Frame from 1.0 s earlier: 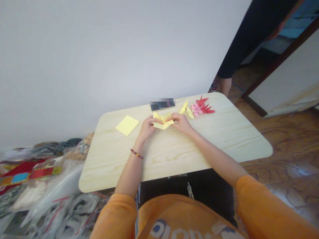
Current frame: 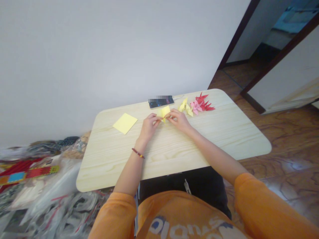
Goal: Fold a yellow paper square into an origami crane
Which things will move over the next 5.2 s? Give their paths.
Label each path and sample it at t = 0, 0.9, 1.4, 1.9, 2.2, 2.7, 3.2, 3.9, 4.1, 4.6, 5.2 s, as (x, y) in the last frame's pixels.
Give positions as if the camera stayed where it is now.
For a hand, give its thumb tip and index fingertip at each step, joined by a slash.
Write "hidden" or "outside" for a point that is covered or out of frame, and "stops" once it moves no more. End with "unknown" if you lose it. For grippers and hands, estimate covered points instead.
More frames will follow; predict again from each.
yellow origami paper, partly folded: (164, 114) (163, 115) (163, 115) (162, 118) (162, 120) (160, 119) (160, 120) (160, 118) (160, 117) (160, 119) (163, 123)
left hand: (160, 121)/(164, 120) (164, 119)/(161, 110) (161, 117)/(159, 111) (163, 121)/(163, 112) (163, 123)/(162, 120) (163, 123)/(160, 119) (162, 122)/(160, 119) (162, 120)/(159, 118) (162, 118)/(160, 116) stops
right hand: (167, 118)/(164, 119) (166, 116)/(167, 116) (167, 119)/(168, 112) (166, 122)/(167, 114) (166, 121)/(167, 115) (165, 121)/(166, 116) (165, 120)/(166, 116) (166, 118)/(167, 114) (164, 122)/(165, 116) (164, 119)/(166, 119) (165, 117)/(166, 118)

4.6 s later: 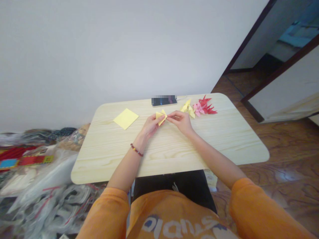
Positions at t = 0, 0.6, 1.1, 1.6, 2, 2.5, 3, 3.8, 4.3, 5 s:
yellow origami paper, partly folded: (161, 118) (165, 122) (165, 121) (166, 123) (168, 123) (166, 119) stops
left hand: (166, 117)/(165, 118) (165, 117)/(164, 116) (166, 116)/(164, 117) (167, 118)/(165, 119) (168, 118)/(167, 112) (165, 116)/(162, 114) stops
right hand: (166, 118)/(168, 118) (167, 116)/(168, 117) (169, 116)/(170, 118) (169, 118)/(170, 118) (168, 116)/(170, 116) (167, 118)/(168, 111) (168, 116)/(170, 110) stops

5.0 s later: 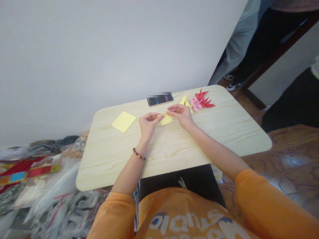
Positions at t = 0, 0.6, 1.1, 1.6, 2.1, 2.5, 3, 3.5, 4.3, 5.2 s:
left hand: (164, 116)/(160, 115) (162, 114)/(158, 114) (167, 119)/(163, 122) (166, 118)/(161, 122) (167, 117)/(161, 124) (157, 109)/(162, 114) (158, 111)/(160, 113) (164, 116)/(163, 114) (162, 114)/(164, 115) (164, 116)/(164, 119)

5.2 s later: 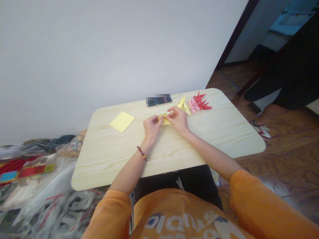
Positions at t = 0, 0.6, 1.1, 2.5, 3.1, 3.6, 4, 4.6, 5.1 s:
right hand: (165, 116)/(167, 112) (163, 115)/(166, 113) (166, 114)/(167, 115) (162, 117)/(162, 117) (161, 120)/(162, 119) (161, 121)/(163, 120) (161, 122)/(161, 121) (161, 124)/(166, 122) (161, 122)/(166, 121)

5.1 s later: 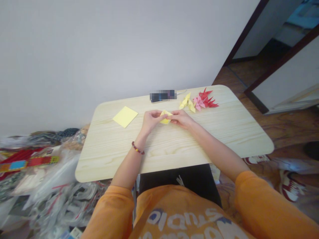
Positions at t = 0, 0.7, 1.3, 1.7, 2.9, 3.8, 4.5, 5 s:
left hand: (168, 115)/(166, 114) (167, 113)/(165, 115) (168, 115)/(164, 117) (160, 108)/(158, 110) (167, 111)/(169, 113) (171, 118)/(171, 118) stops
right hand: (165, 119)/(169, 118) (164, 120)/(170, 119) (165, 121)/(168, 121) (166, 116)/(167, 114) (168, 110)/(169, 110) stops

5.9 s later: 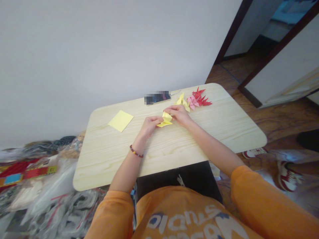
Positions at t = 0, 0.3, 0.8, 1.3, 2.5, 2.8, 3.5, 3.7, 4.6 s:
yellow origami paper, partly folded: (165, 120) (166, 122) (166, 122) (160, 119) (162, 113) (163, 116) (163, 115) (162, 120) (159, 113)
left hand: (165, 120)/(165, 122) (165, 120)/(165, 121) (166, 121)/(166, 121) (161, 115)/(156, 111) (164, 117)/(157, 103) (162, 113)/(159, 108) (159, 115)/(158, 108) (162, 116)/(159, 111) (158, 115)/(155, 108)
right hand: (164, 111)/(164, 111) (161, 117)/(164, 117) (162, 112)/(164, 116) (161, 115)/(160, 116) (162, 113)/(161, 107) (162, 111)/(165, 111) (164, 110)/(164, 111) (161, 114)/(162, 115) (163, 111)/(164, 110)

